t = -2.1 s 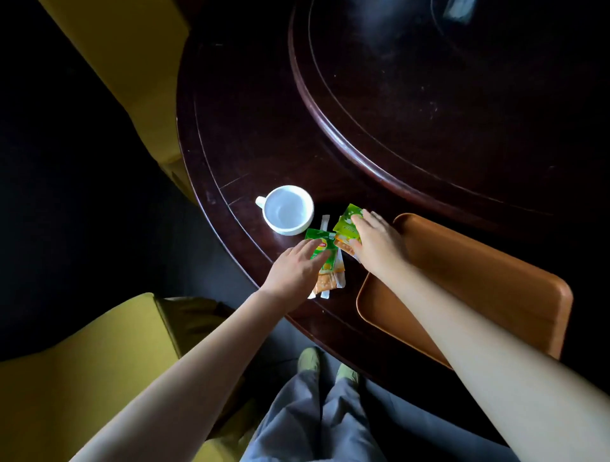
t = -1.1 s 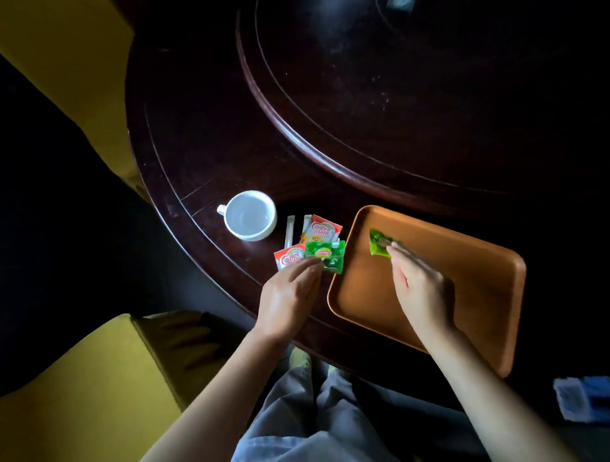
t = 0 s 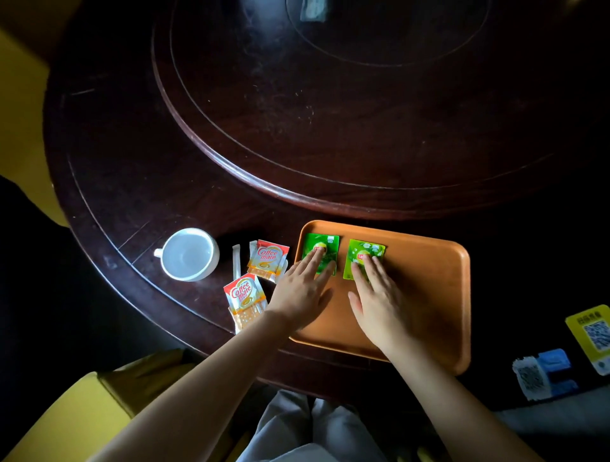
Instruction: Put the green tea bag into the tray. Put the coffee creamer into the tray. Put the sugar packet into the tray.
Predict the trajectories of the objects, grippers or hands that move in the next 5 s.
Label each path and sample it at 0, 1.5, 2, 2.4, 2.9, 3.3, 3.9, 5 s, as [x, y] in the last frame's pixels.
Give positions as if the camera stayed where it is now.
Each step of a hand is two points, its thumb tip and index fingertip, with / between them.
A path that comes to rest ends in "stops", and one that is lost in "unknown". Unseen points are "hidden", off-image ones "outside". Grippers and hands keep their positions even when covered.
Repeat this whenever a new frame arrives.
red and white coffee creamer packet: [245, 295] [253, 293] [241, 278] [323, 287] [317, 297] [318, 288] stops
red and white coffee creamer packet: [269, 258] [267, 256] [288, 243] [365, 283] [366, 297] [367, 291] [365, 294] [365, 298]
brown sugar packet: [248, 317] [248, 317] [248, 317] [248, 317] [248, 317] [248, 317] [248, 317] [251, 303]
left hand: [333, 287]/[333, 258] [256, 311]/[252, 283] [237, 294]/[241, 280] [311, 303]/[319, 289] [328, 337]/[329, 302] [329, 328]/[330, 293] [329, 330]/[329, 294] [245, 318]/[249, 309]
right hand: [349, 291]/[355, 261] [267, 267]/[265, 248] [299, 248]/[295, 244] [383, 292]/[377, 287] [357, 337]/[360, 305] [357, 332]/[361, 303] [358, 335]/[360, 305] [278, 274]/[275, 272]

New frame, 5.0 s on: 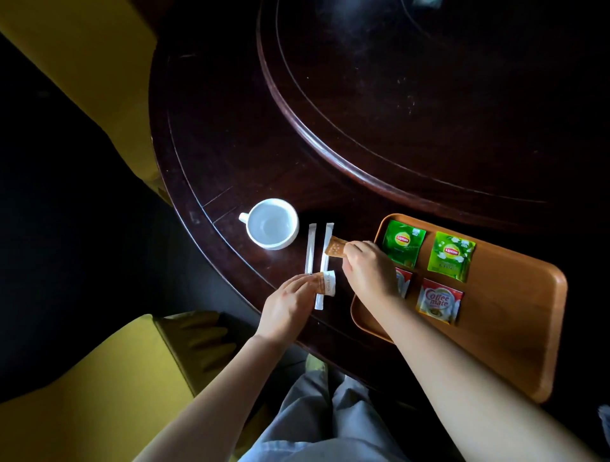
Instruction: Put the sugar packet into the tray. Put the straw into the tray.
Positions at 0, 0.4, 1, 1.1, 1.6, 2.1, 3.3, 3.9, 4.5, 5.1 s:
brown sugar packet: [323, 283] [358, 296] [387, 321] [387, 322] [384, 320] [383, 320] [378, 316] stops
brown sugar packet: [339, 249] [380, 280] [427, 335] stops
white paper-wrapped straw: [309, 262] [309, 262] [309, 262] [309, 262] [309, 262] [309, 262] [304, 264] [328, 283] [464, 315] [473, 307]
white paper-wrapped straw: [324, 265] [324, 265] [324, 265] [324, 265] [324, 265] [324, 265] [323, 265] [358, 297] [514, 335] [506, 323]
left hand: [314, 296]/[319, 288] [338, 300]/[345, 292] [370, 333]/[378, 315] [373, 342]/[384, 312] [381, 359]/[391, 327] [372, 363]/[384, 324] [292, 277]/[297, 278] [324, 299]/[327, 303] [463, 334]/[463, 339] [493, 318]/[486, 310]
right hand: [353, 261]/[350, 258] [390, 295]/[388, 287] [436, 348]/[431, 344] [436, 356]/[432, 340] [406, 371]/[412, 343] [412, 367]/[416, 342] [327, 273]/[332, 270] [353, 311]/[357, 308] [519, 347]/[513, 347] [533, 338]/[546, 324]

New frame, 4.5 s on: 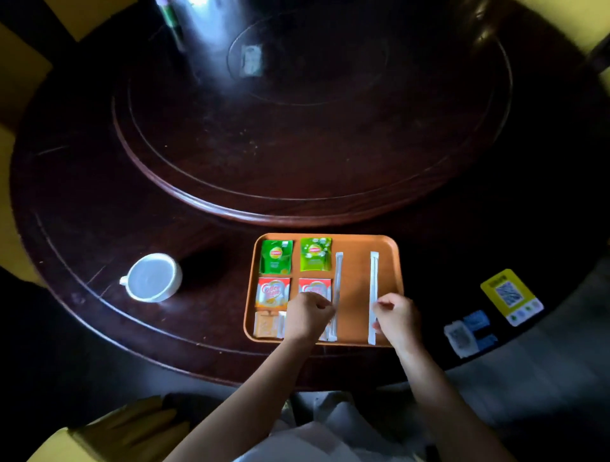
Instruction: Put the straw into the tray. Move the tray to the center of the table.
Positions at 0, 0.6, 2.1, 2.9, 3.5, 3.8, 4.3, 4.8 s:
white paper-wrapped straw: [335, 296] [321, 161] stops
white paper-wrapped straw: [373, 297] [345, 164] stops
brown wooden tray: [325, 290] [325, 290] [325, 290] [327, 289] [301, 282] [296, 242] [302, 184] [304, 167]
left hand: [330, 310]/[333, 315] [351, 290]/[347, 286] [301, 279]/[296, 249] [249, 292]/[258, 290] [209, 289]/[220, 275] [207, 247]/[215, 235] [224, 193]/[231, 183] [233, 177]/[239, 170]
right hand: [377, 305]/[373, 307] [385, 294]/[389, 281] [390, 298]/[396, 273] [403, 301]/[399, 289] [386, 293]/[387, 272] [382, 250]/[381, 232] [374, 192]/[374, 178] [368, 172]/[368, 161]

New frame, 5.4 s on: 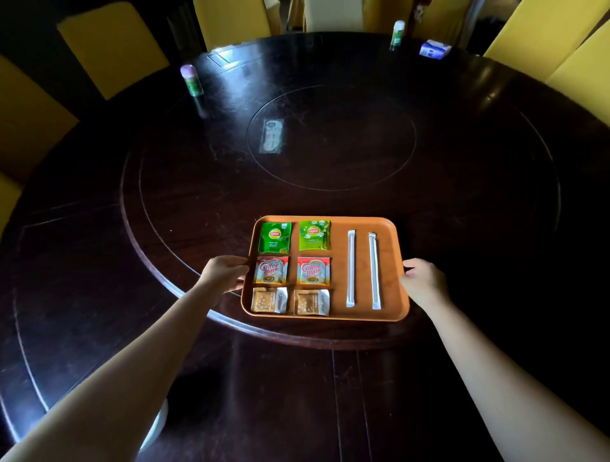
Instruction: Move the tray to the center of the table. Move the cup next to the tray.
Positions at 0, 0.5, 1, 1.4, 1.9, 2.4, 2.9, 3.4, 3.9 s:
white cup: [156, 423] [156, 423] [156, 423] [133, 423] [134, 421] [172, 323] [212, 267] [212, 259] [214, 259]
left hand: [244, 272]/[248, 265] [212, 333]/[218, 332] [123, 428]/[103, 392] [90, 450]/[105, 423] [110, 455]/[116, 461] [143, 333]/[140, 342] [186, 268]/[185, 274] [189, 255]/[190, 257] [193, 256]/[196, 256]
right hand: [400, 276]/[403, 264] [366, 346]/[357, 333] [286, 426]/[280, 384] [280, 426]/[282, 384] [281, 426]/[281, 384] stops

